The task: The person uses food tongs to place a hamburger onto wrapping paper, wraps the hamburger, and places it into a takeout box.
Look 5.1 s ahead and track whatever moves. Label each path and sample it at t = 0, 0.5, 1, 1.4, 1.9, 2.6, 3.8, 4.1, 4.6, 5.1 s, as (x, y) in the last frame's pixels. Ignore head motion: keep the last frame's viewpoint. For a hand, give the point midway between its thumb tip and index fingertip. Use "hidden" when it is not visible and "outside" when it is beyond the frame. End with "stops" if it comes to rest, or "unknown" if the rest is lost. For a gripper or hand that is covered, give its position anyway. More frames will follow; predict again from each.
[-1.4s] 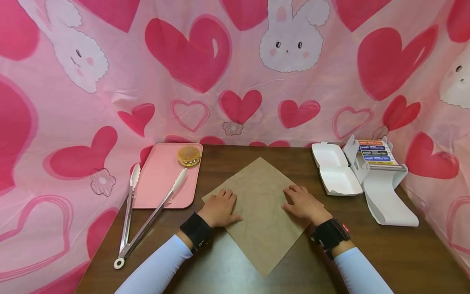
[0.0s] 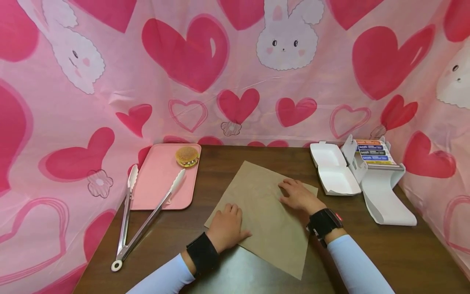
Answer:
brown wrapping paper: (264, 212) (269, 212) (276, 212) stops
pink tray: (166, 176) (166, 176) (166, 176) (166, 176) (166, 176) (167, 175) (179, 179) stops
metal tongs with white tips: (140, 214) (140, 214) (140, 214) (140, 214) (140, 214) (140, 214) (140, 214) (140, 214) (140, 214) (150, 216)
left hand: (241, 225) (251, 237) (258, 241) (258, 240) (250, 230) (189, 200) (199, 204) (199, 203) (155, 196) (157, 203)
right hand: (277, 193) (279, 190) (284, 191) (292, 205) (296, 210) stops

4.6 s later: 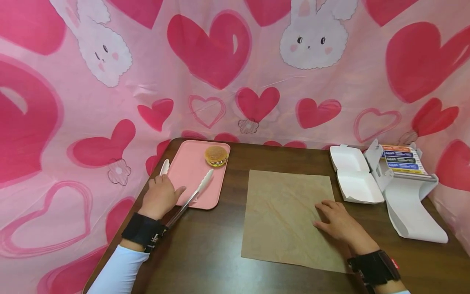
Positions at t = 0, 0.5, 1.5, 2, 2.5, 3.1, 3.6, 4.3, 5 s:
metal tongs with white tips: (170, 209) (166, 207) (183, 191) (225, 177) (261, 167) (265, 167) (267, 160) (258, 167) (240, 162)
left hand: (171, 188) (172, 195) (190, 183) (230, 165) (260, 158) (263, 157) (235, 183) (202, 212) (199, 213)
right hand: (313, 217) (313, 216) (304, 204) (286, 198) (264, 189) (264, 187) (279, 185) (276, 185) (259, 177)

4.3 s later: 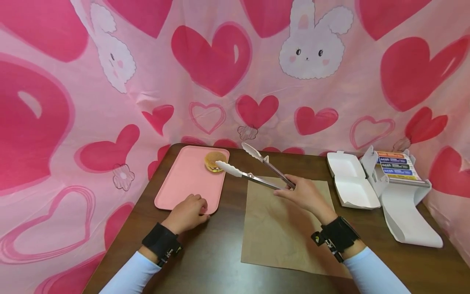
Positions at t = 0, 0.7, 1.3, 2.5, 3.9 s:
metal tongs with white tips: (262, 172) (246, 167) (241, 167) (237, 167) (255, 169)
hamburger: (215, 162) (215, 162) (215, 162) (215, 162) (228, 162)
right hand: (276, 190) (260, 182) (251, 176) (245, 175) (263, 179)

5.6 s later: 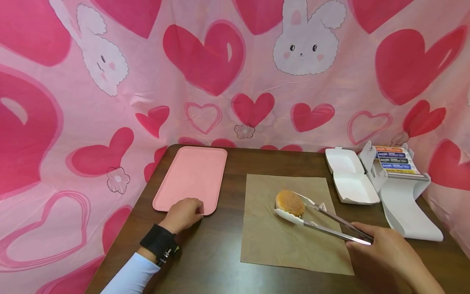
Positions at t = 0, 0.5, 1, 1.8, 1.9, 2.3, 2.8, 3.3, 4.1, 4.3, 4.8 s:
metal tongs with white tips: (327, 221) (326, 224) (322, 221) (255, 200) (247, 195) (220, 181) (211, 177) stops
left hand: (198, 219) (198, 218) (197, 218) (198, 219) (198, 219) (197, 219) (197, 219) (198, 219) (197, 219) (198, 219) (211, 214)
right hand: (348, 236) (348, 239) (344, 235) (273, 213) (265, 210) (236, 195) (221, 186) (217, 181) (224, 181) (231, 180) (283, 192)

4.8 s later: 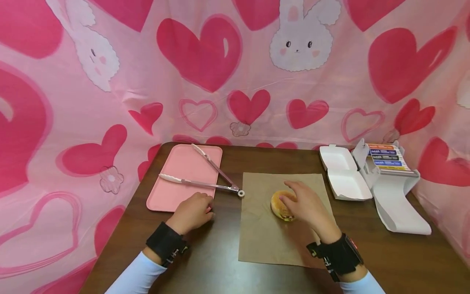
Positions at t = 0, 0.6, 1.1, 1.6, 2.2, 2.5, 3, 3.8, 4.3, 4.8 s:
left hand: (209, 214) (251, 231) (256, 238) (251, 233) (246, 225) (247, 225) (247, 224) (254, 204) (260, 174) (264, 168)
right hand: (280, 190) (309, 204) (303, 206) (300, 209) (299, 219) (300, 224) stops

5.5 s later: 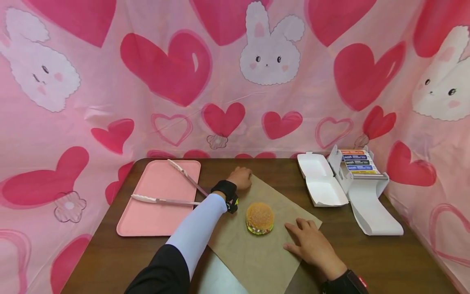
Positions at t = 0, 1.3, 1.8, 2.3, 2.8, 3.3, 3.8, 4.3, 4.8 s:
left hand: (248, 179) (253, 176) (252, 172) (248, 174) (260, 189) (258, 198) (262, 221) (257, 218) (232, 206)
right hand: (283, 238) (283, 239) (283, 239) (284, 239) (285, 239) (285, 238) (286, 237) (263, 223) (261, 227)

